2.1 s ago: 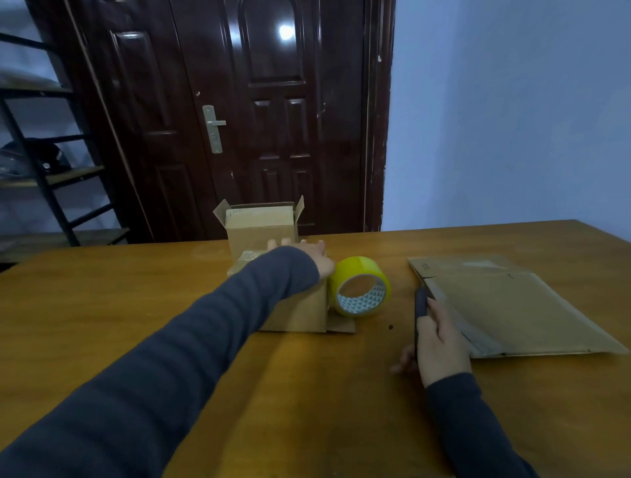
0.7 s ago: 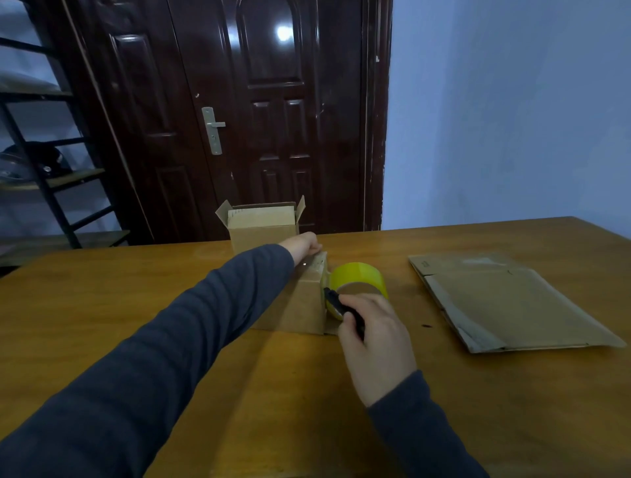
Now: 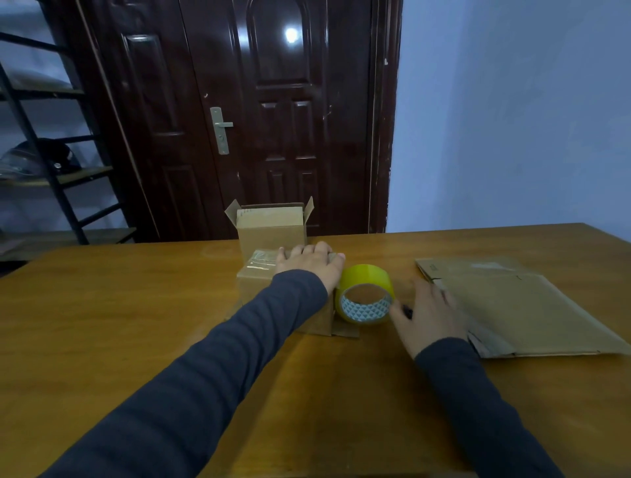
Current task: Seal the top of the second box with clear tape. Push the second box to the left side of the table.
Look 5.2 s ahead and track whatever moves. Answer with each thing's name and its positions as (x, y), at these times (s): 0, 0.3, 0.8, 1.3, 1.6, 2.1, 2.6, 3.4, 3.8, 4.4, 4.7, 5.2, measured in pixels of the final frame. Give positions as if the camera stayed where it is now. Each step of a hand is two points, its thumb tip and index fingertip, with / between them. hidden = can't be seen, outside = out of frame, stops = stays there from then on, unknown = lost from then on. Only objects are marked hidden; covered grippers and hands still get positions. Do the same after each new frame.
small cardboard box: (286, 291) (285, 289) (287, 291) (288, 288) (288, 288) (293, 236) (303, 291) (325, 264) (363, 252) (362, 235) (361, 233) (367, 230)
yellowish roll of clear tape: (364, 294) (363, 295) (393, 290) (394, 290) (400, 293) stops
black utility knife: (408, 313) (430, 349) stops
left hand: (339, 250)/(330, 253) (342, 269)/(331, 252) (337, 271)/(326, 241) (241, 204)/(244, 217) (233, 237)/(247, 274) (249, 203)/(251, 222) (268, 299)/(254, 271) (295, 269)/(280, 254) (335, 254)/(324, 241) (335, 239)/(327, 228) (332, 238)/(323, 236) (358, 204)/(345, 202)
right hand: (392, 299)/(412, 278) (379, 297)/(373, 254) (410, 288)/(420, 245) (396, 283)/(403, 247) (338, 258)/(326, 282) (343, 198)/(339, 224) (327, 296)/(342, 268) (359, 263)/(370, 235) (382, 253)/(407, 234) (378, 237)/(401, 230) (380, 240)/(404, 225) (402, 218)/(414, 172)

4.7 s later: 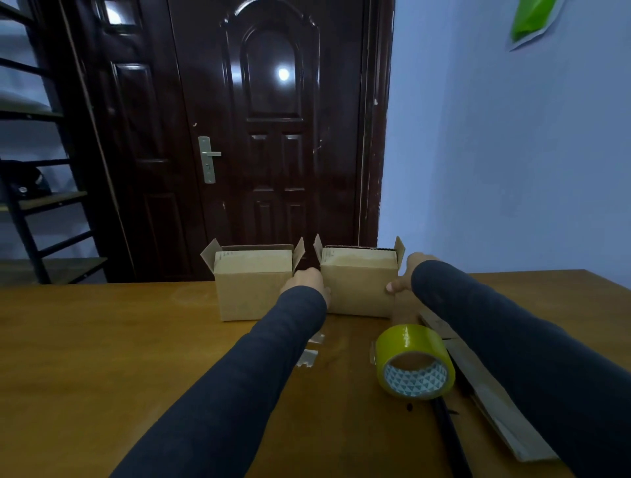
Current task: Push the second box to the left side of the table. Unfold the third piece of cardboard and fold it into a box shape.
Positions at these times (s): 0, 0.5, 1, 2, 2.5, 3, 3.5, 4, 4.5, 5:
foldable cardboard box with worn flaps: (490, 394) (490, 394) (554, 388) (536, 290) (304, 218) (210, 314) (243, 340) (247, 362) (251, 367) (255, 368)
left hand: (326, 287)/(315, 284) (359, 254)/(343, 250) (526, 369)/(502, 340) (507, 254)/(507, 183) (285, 139)/(336, 100) (140, 241)/(176, 165) (128, 259)/(148, 280) (180, 326)/(203, 296) (190, 314)/(154, 262) (188, 310)/(189, 304)
right hand: (380, 291)/(405, 272) (410, 271)/(420, 217) (529, 354)/(513, 294) (583, 306)/(604, 294) (382, 233)/(435, 192) (235, 312)/(288, 243) (257, 376)/(284, 294) (274, 358)/(297, 284) (289, 311)/(316, 262) (288, 307)/(284, 293)

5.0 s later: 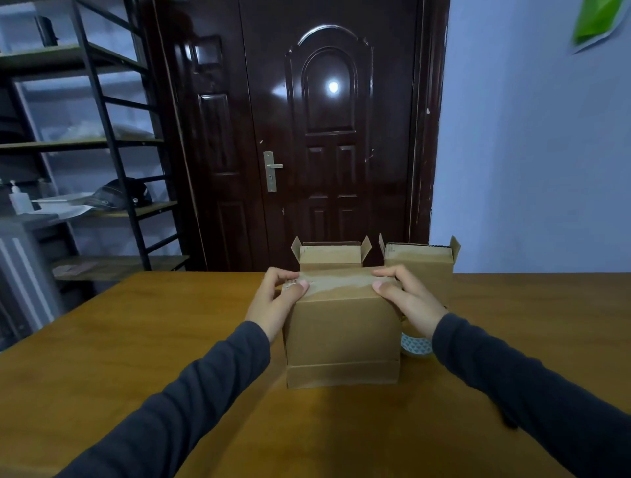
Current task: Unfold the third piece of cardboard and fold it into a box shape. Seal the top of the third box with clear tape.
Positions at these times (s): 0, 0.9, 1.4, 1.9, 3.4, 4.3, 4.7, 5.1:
foldable cardboard box with worn flaps: (342, 328) (343, 342) (343, 329) (343, 332) (350, 348) (396, 342) (390, 344) (390, 344)
yellowish roll of clear tape: (415, 337) (415, 337) (415, 337) (415, 337) (426, 322) (385, 241) (386, 245) (386, 250)
left hand: (306, 279)/(302, 276) (296, 301)/(299, 296) (298, 282)/(302, 274) (298, 298)/(300, 285) (305, 312)/(308, 300) (364, 299)/(360, 291) (342, 257)/(361, 284) (357, 278)/(367, 286)
right hand: (373, 280)/(367, 271) (378, 296)/(373, 284) (376, 287)/(369, 271) (380, 309)/(372, 285) (431, 326)/(438, 327) (388, 253)/(384, 253) (390, 248)/(384, 252) (389, 248)/(386, 246)

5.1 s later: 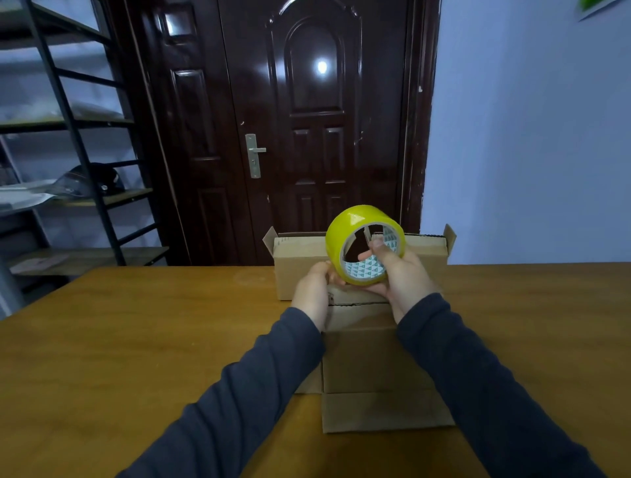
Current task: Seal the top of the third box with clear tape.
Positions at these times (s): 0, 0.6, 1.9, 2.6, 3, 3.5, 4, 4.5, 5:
foldable cardboard box with worn flaps: (373, 355) (373, 355) (373, 355) (373, 355) (381, 359) (387, 350) (390, 347) (374, 338) (379, 337)
yellowish roll of clear tape: (365, 245) (365, 249) (374, 267) (369, 269) (362, 270) (377, 268) (479, 265) (546, 297) (583, 278)
left hand: (336, 276)/(346, 286) (322, 278)/(324, 284) (308, 308)/(308, 317) (305, 307)/(311, 312) (373, 342)/(335, 294) (370, 344)/(332, 298) (371, 343)/(332, 298) (357, 341)/(332, 311) (367, 343)/(329, 290)
right hand: (373, 240)/(370, 238) (373, 238)/(372, 236) (379, 250)/(405, 225) (374, 254)/(388, 236) (359, 278)/(369, 263) (397, 264)/(383, 256) (489, 250)/(451, 231) (550, 292)/(510, 263) (600, 264)/(567, 235)

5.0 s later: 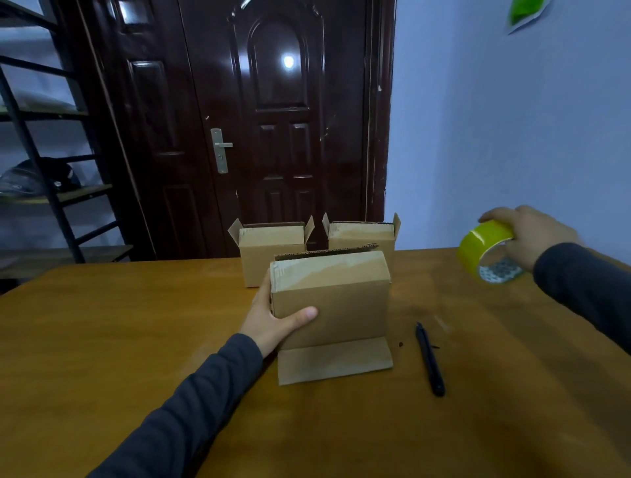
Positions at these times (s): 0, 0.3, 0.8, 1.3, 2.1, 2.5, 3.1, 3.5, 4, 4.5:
yellowish roll of clear tape: (491, 252) (473, 241) (456, 179) (355, 158) (349, 231) (355, 239) (352, 244) (360, 243) (358, 245) (355, 245)
left hand: (318, 313)/(289, 272) (313, 306)/(278, 257) (299, 275)/(257, 242) (323, 229)/(340, 275) (253, 238)/(265, 247) (269, 249)/(282, 252) (257, 263)/(269, 269) (264, 276)/(271, 295) (257, 280)/(265, 285) (281, 233)/(287, 253)
right hand: (502, 240)/(481, 219) (490, 222)/(459, 208) (473, 160)/(451, 160) (381, 136)/(361, 141) (367, 222)/(358, 218) (373, 235)/(364, 237) (368, 236)/(363, 234) (370, 240)/(368, 238) (370, 240)/(365, 239) (363, 242)/(364, 237)

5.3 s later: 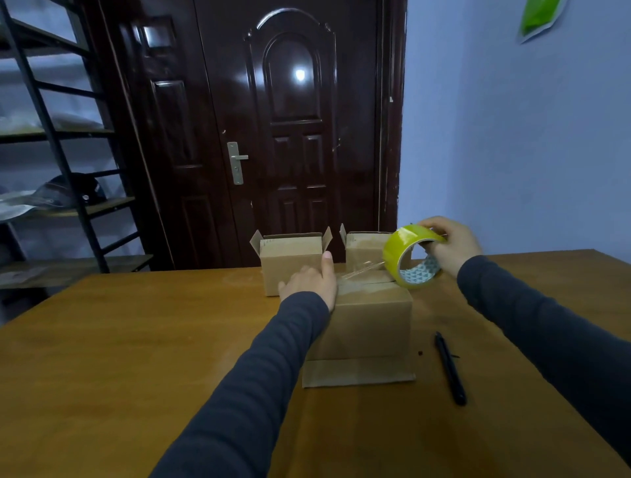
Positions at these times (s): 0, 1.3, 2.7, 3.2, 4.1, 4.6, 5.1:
yellowish roll of clear tape: (413, 256) (425, 299) (434, 307) stops
black utility knife: (451, 369) (451, 369) (472, 344) (461, 300) (424, 300) (480, 355) (523, 435)
left hand: (326, 253)/(320, 284) (383, 271)/(363, 269) (375, 275)/(363, 274) (338, 257)/(321, 269) (325, 275)/(309, 270) (326, 276)/(311, 270) (320, 279)/(311, 280)
right hand: (424, 241)/(413, 231) (432, 295)/(415, 268) (468, 347)/(478, 352) (467, 304)/(462, 309) (433, 321)/(426, 292) (490, 362)/(478, 345) (467, 332)/(461, 337)

